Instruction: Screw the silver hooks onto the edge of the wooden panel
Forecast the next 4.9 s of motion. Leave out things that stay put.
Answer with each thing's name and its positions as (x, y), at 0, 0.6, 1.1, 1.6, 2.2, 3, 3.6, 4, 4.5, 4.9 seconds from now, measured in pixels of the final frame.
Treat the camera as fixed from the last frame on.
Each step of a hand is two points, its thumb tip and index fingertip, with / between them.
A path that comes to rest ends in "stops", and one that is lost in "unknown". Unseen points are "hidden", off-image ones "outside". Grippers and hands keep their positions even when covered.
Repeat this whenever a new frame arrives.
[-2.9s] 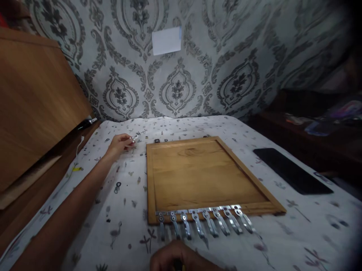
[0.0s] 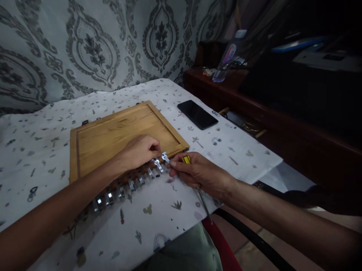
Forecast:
yellow and black screwdriver: (195, 183) (194, 185) (194, 187) (211, 159) (182, 137) (179, 137) (176, 136) (165, 141) (178, 139) (175, 141)
right hand: (167, 162)/(174, 166) (164, 163)/(174, 168) (164, 163)/(173, 170) (198, 119)/(210, 139) (193, 84)/(193, 118) (183, 92)/(187, 120) (177, 97)/(182, 121) (163, 98)/(173, 126) (183, 98)/(190, 123) (181, 103)/(187, 126)

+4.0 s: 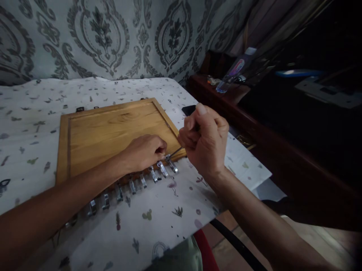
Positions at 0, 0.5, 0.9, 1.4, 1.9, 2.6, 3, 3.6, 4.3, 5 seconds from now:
yellow and black screwdriver: (185, 145) (198, 145) (193, 146) (190, 142) (188, 146) (203, 141) (198, 140) (185, 145) (180, 145) (187, 144)
left hand: (159, 155)/(157, 160) (159, 155)/(158, 160) (159, 155)/(157, 160) (160, 155)/(157, 160) (159, 155)/(158, 160) (176, 178)/(163, 161) (173, 173)/(162, 162) (174, 171)/(165, 166) (65, 130)/(68, 127) (62, 102)/(57, 95)
right hand: (195, 97)/(194, 130) (218, 102)/(214, 130) (210, 107)/(208, 133) (204, 102)/(203, 135) (202, 100)/(198, 137) (205, 109)/(196, 143) (203, 112)/(199, 142) (194, 107)/(202, 140) (186, 98)/(190, 137) (208, 81)/(188, 134)

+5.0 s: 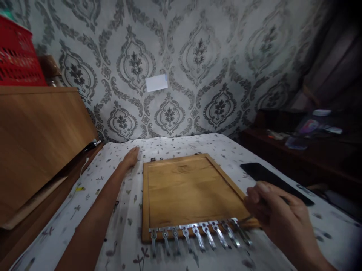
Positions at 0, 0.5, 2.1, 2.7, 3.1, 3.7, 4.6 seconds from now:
yellow and black screwdriver: (257, 213) (255, 214) (278, 219) (281, 218) (281, 219) (280, 220) (280, 224)
left hand: (142, 153)/(140, 149) (134, 156)/(132, 152) (236, 215)/(228, 215) (240, 221)/(236, 221) (237, 220)/(235, 222) (236, 219)/(235, 222) (214, 205)/(212, 208)
right hand: (264, 175)/(257, 205) (260, 174)/(264, 206) (272, 187)/(269, 211) (279, 188)/(273, 212) stops

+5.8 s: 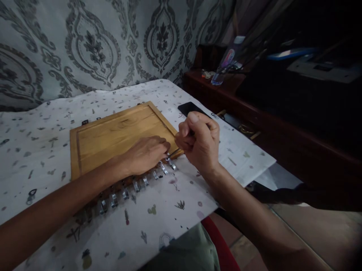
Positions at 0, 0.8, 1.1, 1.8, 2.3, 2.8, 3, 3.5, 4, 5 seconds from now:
left hand: (166, 152)/(163, 157) (167, 152)/(163, 157) (166, 153)/(163, 158) (118, 145)/(119, 146) (163, 154)/(169, 156) (163, 155)/(167, 159) (165, 154)/(165, 161) (164, 153)/(165, 163) (161, 154)/(167, 159) (50, 137)/(43, 132)

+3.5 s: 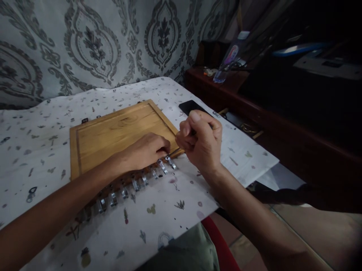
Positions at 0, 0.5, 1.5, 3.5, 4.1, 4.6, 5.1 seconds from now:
left hand: (164, 153)/(165, 162) (162, 153)/(167, 159) (51, 135)/(44, 130) unknown

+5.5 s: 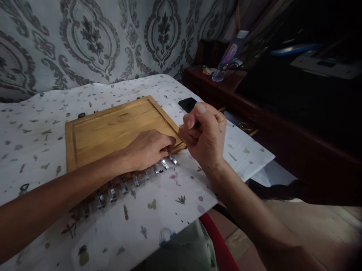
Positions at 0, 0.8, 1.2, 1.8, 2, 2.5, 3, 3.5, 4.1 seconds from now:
yellow and black screwdriver: (187, 139) (187, 139) (186, 140) (183, 139) (187, 138) (179, 140) (170, 140) (166, 136) (179, 133)
left hand: (164, 150)/(166, 156) (147, 147)/(164, 153) (147, 154)/(162, 157) (152, 154)/(162, 160) (154, 155)/(161, 161) (155, 156)/(160, 161) (155, 158)/(156, 164) stops
right hand: (190, 101)/(193, 128) (192, 99)/(194, 129) (192, 97)/(195, 129) (188, 101)/(195, 128) (196, 97)/(203, 125) (187, 102)/(193, 127) (165, 98)/(176, 127) (174, 106)/(166, 122) (187, 110)/(188, 117)

